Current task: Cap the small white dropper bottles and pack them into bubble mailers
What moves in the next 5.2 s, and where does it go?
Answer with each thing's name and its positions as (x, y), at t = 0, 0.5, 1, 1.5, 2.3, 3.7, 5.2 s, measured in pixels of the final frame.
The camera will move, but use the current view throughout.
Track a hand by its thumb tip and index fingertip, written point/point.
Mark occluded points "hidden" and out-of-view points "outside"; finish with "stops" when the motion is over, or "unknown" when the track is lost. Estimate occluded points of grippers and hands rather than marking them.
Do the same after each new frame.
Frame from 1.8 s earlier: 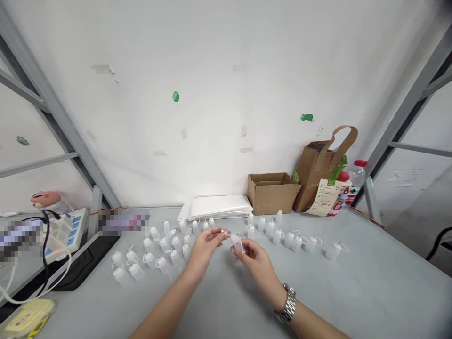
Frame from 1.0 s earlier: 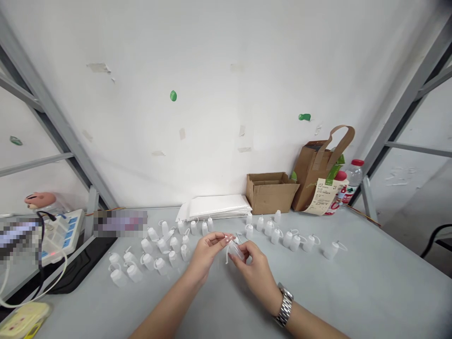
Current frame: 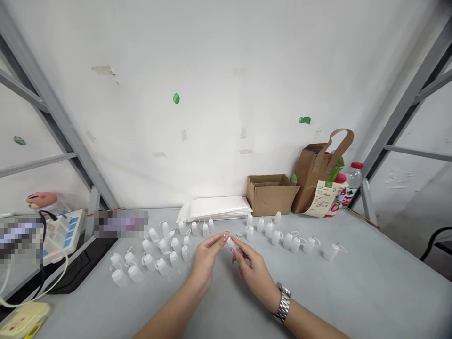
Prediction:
left hand: (227, 237)/(228, 233) (228, 236)/(230, 235) (231, 241)/(232, 239) (230, 235)/(232, 237) (228, 237)/(231, 237) (214, 231)/(217, 228) (224, 231)/(233, 233)
right hand: (234, 249)/(229, 237) (239, 242)/(234, 244) (238, 242)/(238, 246) (238, 248)/(237, 245) (238, 244)/(234, 260) (236, 242)/(233, 256) (234, 245)/(235, 257)

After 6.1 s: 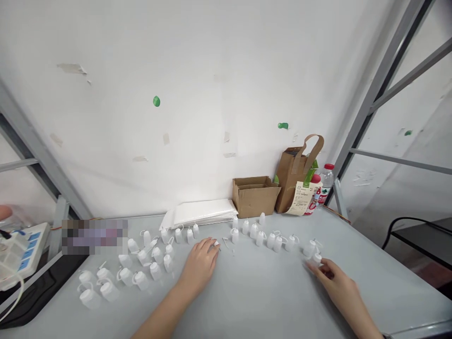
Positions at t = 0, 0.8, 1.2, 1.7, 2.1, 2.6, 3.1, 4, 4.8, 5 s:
small white dropper bottle: (262, 219) (264, 219) (244, 243) (226, 258) (221, 252) (221, 252) (224, 254) (220, 252) stops
thin white tether cap strap: (226, 243) (226, 243) (223, 255) (215, 251) (208, 247) (211, 242) (214, 243) (210, 240) stops
left hand: (217, 253)/(223, 247) (221, 259)/(232, 257) (221, 257)/(226, 250) (217, 248)/(223, 248) (211, 241)/(210, 235) (215, 242)/(219, 239) (217, 245)/(224, 241) (215, 247)/(225, 240) stops
right hand: (309, 263)/(316, 265) (262, 221)/(262, 219) (244, 241)/(243, 240) (224, 265)/(232, 268) (220, 257)/(222, 263) (219, 258)/(221, 264) (219, 256)/(223, 266) (217, 256)/(219, 268) (220, 255)/(222, 272) (219, 256)/(220, 272)

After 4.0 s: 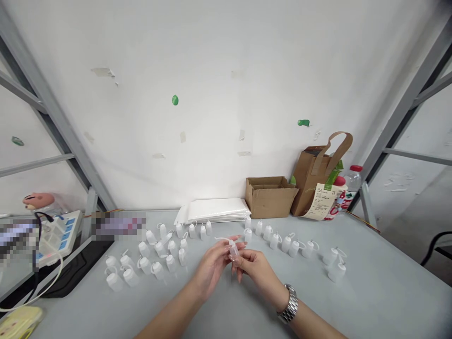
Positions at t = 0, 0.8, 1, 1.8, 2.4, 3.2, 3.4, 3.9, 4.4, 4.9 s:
small white dropper bottle: (234, 251) (234, 252) (234, 252) (237, 248) (238, 252) (236, 251) (237, 249) (237, 252) (241, 245) (245, 241)
white needle-tip cap: (230, 246) (230, 246) (230, 246) (230, 246) (230, 246) (230, 246) (230, 246) (230, 246) (230, 246) (220, 249)
thin white tether cap strap: (223, 238) (224, 237) (223, 237) (226, 241) (223, 239) (224, 237) (225, 236) (224, 238) (231, 229) (237, 225)
left hand: (229, 246)/(239, 240) (227, 247)/(237, 240) (227, 247)/(236, 238) (233, 249)/(237, 243) (232, 247)/(241, 240) (235, 247)/(239, 236) (239, 253)/(240, 235) (234, 248)/(241, 238) (225, 241)/(231, 233) (215, 251)/(221, 250)
right hand: (231, 255)/(232, 267) (234, 254)/(235, 272) (234, 255)/(234, 272) (234, 253)/(232, 256) (232, 255)/(237, 258) (230, 256)/(235, 260) (231, 255)/(237, 258) (232, 256)/(238, 259) (236, 250)/(239, 253) (240, 245)/(239, 249)

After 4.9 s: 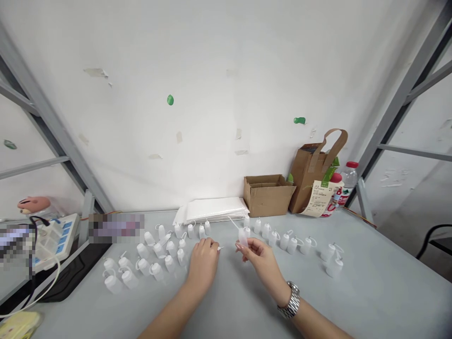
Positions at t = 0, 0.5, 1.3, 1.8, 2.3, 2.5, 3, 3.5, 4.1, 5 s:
small white dropper bottle: (243, 239) (234, 249) (231, 257) (230, 256) (231, 255) (231, 255) (234, 253) (234, 252) (234, 245) (236, 250)
white needle-tip cap: (218, 249) (222, 238) (226, 246) (226, 245) (226, 244) (227, 245) (229, 245) (228, 245) (229, 238) (228, 246)
thin white tether cap strap: (235, 224) (231, 228) (225, 234) (222, 235) (227, 231) (224, 231) hidden hidden hidden hidden
left hand: (214, 250)/(220, 249) (222, 239)/(223, 236) (226, 241)/(228, 240) (226, 240)/(230, 240) (225, 238)/(227, 237) (225, 239)/(227, 237) (228, 241)/(230, 239) (228, 241)/(229, 240) (231, 244)/(233, 240) (228, 241)/(230, 242)
right hand: (238, 244)/(238, 247) (234, 251)/(225, 258) (228, 260)/(228, 267) (229, 258)/(224, 265) (234, 249)/(231, 260) (232, 253)/(234, 259) (238, 245)/(232, 260) (238, 243)/(232, 261) (237, 244)/(236, 253) (235, 252)/(235, 256)

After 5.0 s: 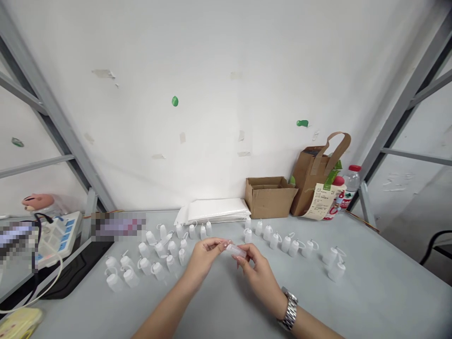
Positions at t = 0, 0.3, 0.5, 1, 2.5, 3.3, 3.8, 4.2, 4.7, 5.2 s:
small white dropper bottle: (237, 251) (236, 251) (238, 251) (238, 250) (238, 249) (238, 249) (238, 247) (237, 248) (217, 245) (221, 251)
white needle-tip cap: (230, 247) (231, 246) (232, 245) (231, 243) (231, 245) (231, 244) (232, 243) (230, 246) (222, 241) (225, 246)
left hand: (230, 241)/(232, 243) (229, 241)/(232, 244) (229, 241)/(231, 243) (220, 232)/(228, 233) (223, 235)/(227, 228) (224, 236)/(226, 230) (225, 236)/(230, 232) (227, 238)/(233, 240) (231, 243)/(230, 236) (231, 250)/(232, 241)
right hand: (237, 253)/(236, 257) (237, 249)/(233, 256) (236, 251)/(236, 255) (245, 241)/(238, 262) (244, 244)/(245, 261) (244, 244)/(244, 260) (245, 243)/(244, 260) (244, 245)/(243, 262) (242, 241)/(237, 244) (218, 217)/(220, 204)

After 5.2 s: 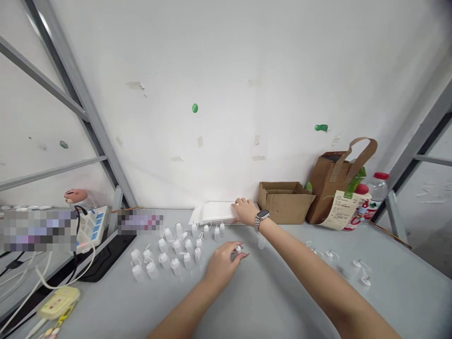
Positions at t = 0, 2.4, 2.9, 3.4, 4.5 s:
small white dropper bottle: (235, 253) (258, 246) (258, 243) (253, 251) hidden
white needle-tip cap: (239, 249) (261, 239) (261, 239) (257, 243) hidden
white bubble mailer: (225, 209) (244, 301) (244, 298) (246, 299) (239, 300)
left hand: (246, 253)/(246, 244) (242, 244)/(239, 255) (240, 239)/(242, 244) (238, 238)/(241, 250) (240, 239)/(246, 248)
right hand: (231, 219)/(233, 207) (258, 241)/(259, 241) (258, 240)/(258, 238) (253, 246)/(254, 245) (248, 261)/(253, 274)

